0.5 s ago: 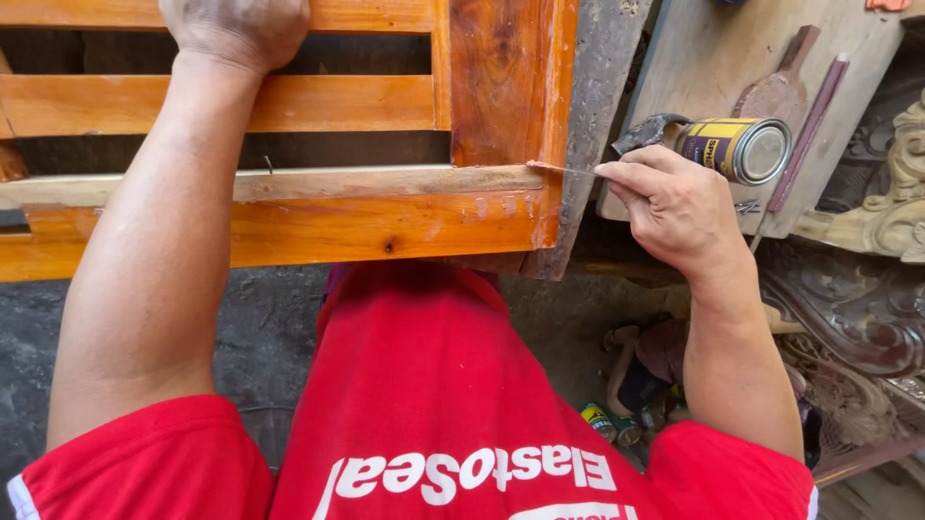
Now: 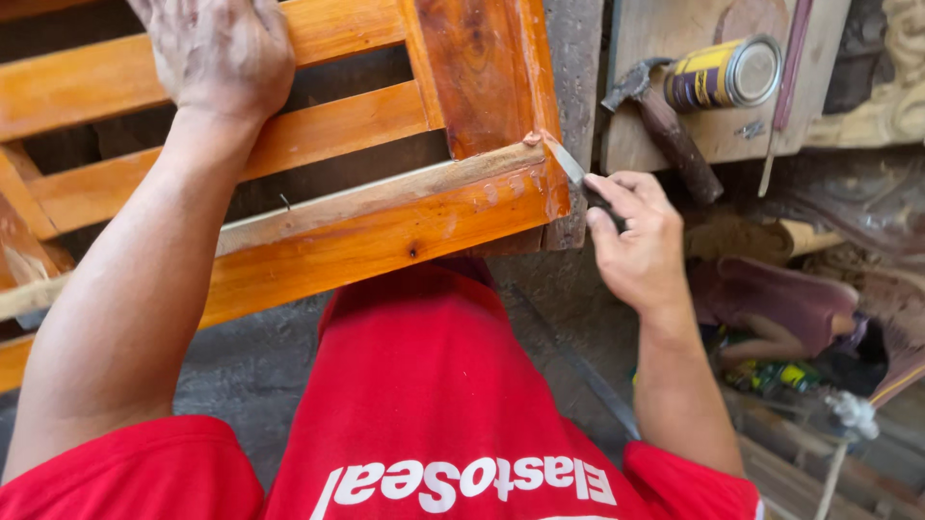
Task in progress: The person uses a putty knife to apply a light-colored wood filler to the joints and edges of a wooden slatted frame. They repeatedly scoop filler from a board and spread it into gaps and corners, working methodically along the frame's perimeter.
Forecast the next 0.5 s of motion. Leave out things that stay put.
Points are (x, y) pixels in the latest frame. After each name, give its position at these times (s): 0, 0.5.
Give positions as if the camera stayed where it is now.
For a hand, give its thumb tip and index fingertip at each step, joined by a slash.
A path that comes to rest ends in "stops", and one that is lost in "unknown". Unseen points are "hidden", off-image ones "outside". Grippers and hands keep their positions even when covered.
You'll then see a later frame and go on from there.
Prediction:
narrow metal putty knife: (578, 176) (529, 184)
right hand: (596, 210)/(593, 177) (525, 228)/(531, 196)

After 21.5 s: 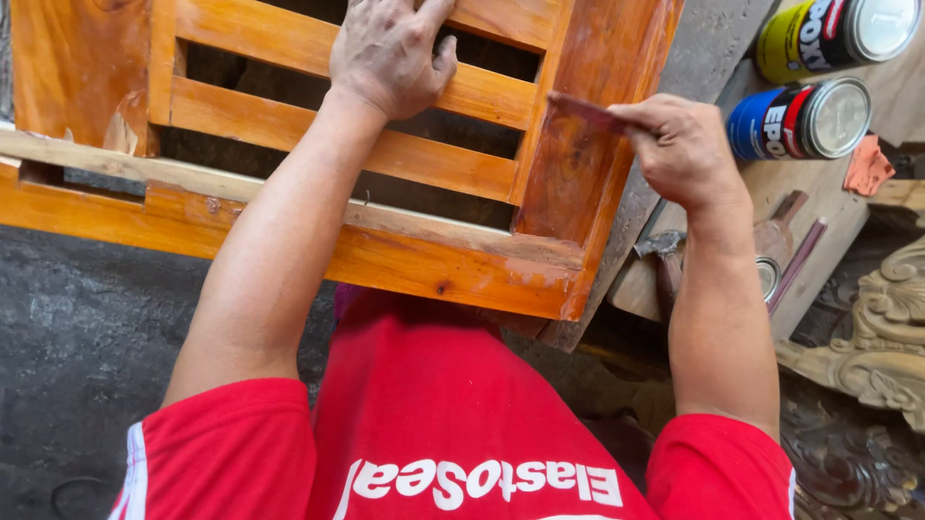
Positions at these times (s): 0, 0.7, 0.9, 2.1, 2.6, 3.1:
narrow metal putty knife: (596, 116) (561, 104) (573, 108) (588, 105) (594, 98) (607, 65)
right hand: (632, 128)/(614, 112) (573, 152)/(569, 118) (589, 151)/(584, 117) (624, 132)/(608, 112) (636, 113)/(615, 91) (637, 100)/(618, 81)

